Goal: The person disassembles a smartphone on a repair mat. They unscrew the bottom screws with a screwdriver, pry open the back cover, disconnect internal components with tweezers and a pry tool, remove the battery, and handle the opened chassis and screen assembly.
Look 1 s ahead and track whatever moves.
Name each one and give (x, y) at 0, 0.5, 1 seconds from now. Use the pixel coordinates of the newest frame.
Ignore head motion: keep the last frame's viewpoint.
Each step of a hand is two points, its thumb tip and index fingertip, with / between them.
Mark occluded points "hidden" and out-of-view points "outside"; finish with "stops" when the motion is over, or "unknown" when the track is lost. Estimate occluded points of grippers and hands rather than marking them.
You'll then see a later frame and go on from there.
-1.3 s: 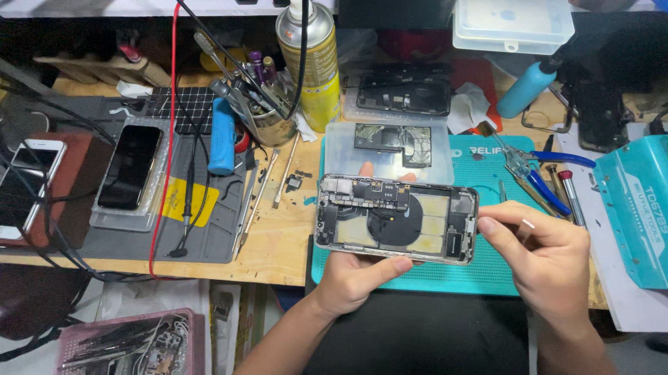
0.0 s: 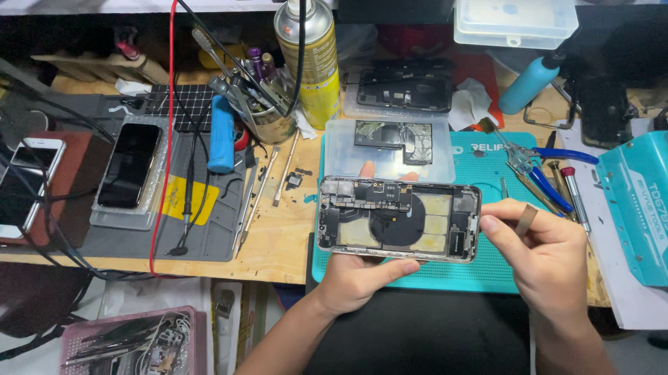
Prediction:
small metal pry tool: (525, 221) (515, 242) (498, 237)
right hand: (488, 221)/(482, 208) (469, 260)/(480, 186) (447, 273)/(475, 178)

